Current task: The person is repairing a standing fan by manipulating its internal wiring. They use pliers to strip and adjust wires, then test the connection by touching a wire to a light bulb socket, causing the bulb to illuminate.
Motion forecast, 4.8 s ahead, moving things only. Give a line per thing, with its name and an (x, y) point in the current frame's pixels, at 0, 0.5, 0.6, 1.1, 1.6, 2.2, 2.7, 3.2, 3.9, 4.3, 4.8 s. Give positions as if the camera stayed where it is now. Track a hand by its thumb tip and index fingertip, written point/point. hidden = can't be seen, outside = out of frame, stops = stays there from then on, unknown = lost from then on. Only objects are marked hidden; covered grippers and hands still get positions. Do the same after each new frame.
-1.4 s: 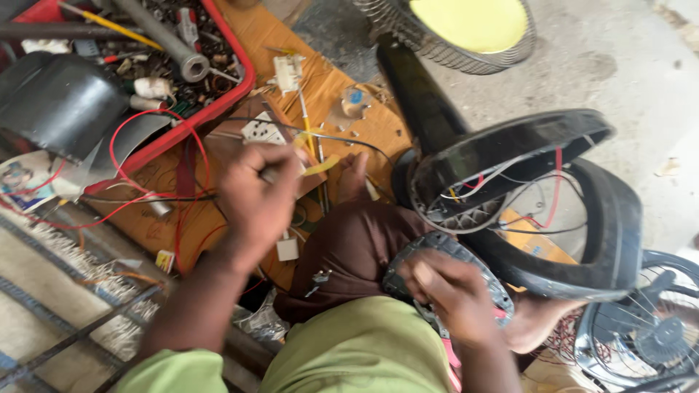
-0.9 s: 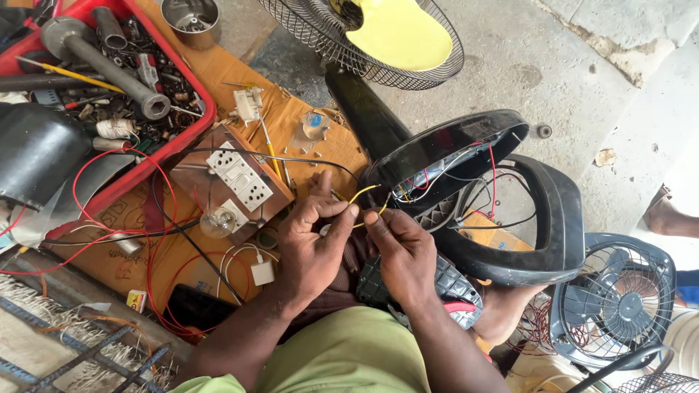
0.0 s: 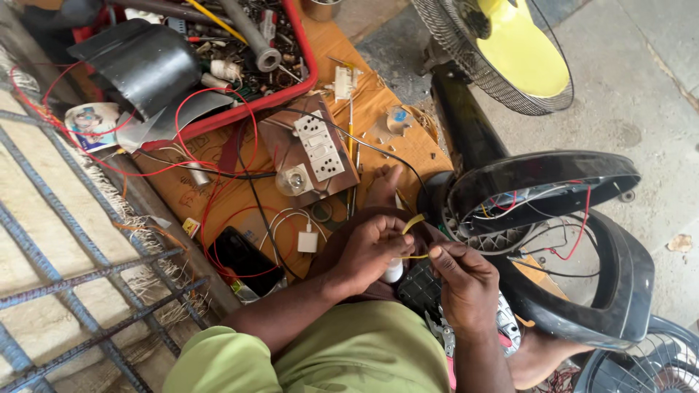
white capacitor with yellow wires: (393, 270) (384, 165) (376, 156) (362, 179) stops
off-white capacitor with red end and pale wires: (215, 82) (215, 82) (215, 82) (215, 82) (194, 62) (426, 285) (422, 323) (440, 298) (410, 284) (316, 197) (275, 162)
left hand: (409, 238)/(410, 233) (385, 155)/(380, 162) (378, 152)/(366, 149) (254, 90)/(237, 81) (185, 59)/(177, 54) (420, 267)/(418, 244) (351, 151)/(351, 145) (444, 269)/(450, 266) (437, 267)/(438, 262) (335, 171)/(338, 164) (288, 138)/(289, 132)
right hand: (437, 251)/(434, 247) (444, 262)/(439, 244) (448, 275)/(442, 255) (489, 313)/(466, 289) (477, 328)/(449, 308) (419, 289)/(419, 272) (411, 335)/(416, 316) (427, 307)/(441, 294) (461, 269)/(460, 267) (499, 297)/(501, 294) (511, 312)/(510, 310)

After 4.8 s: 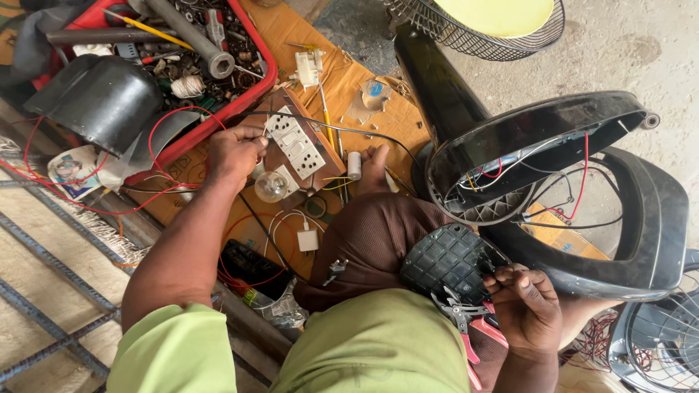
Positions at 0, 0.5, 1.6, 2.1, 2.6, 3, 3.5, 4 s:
left hand: (265, 142)/(265, 136) (274, 147)/(274, 143) (273, 128)/(270, 126) (276, 119)/(269, 122) (275, 119)/(264, 123) (274, 119)/(270, 120) (270, 121)/(266, 126) (274, 125)/(263, 129)

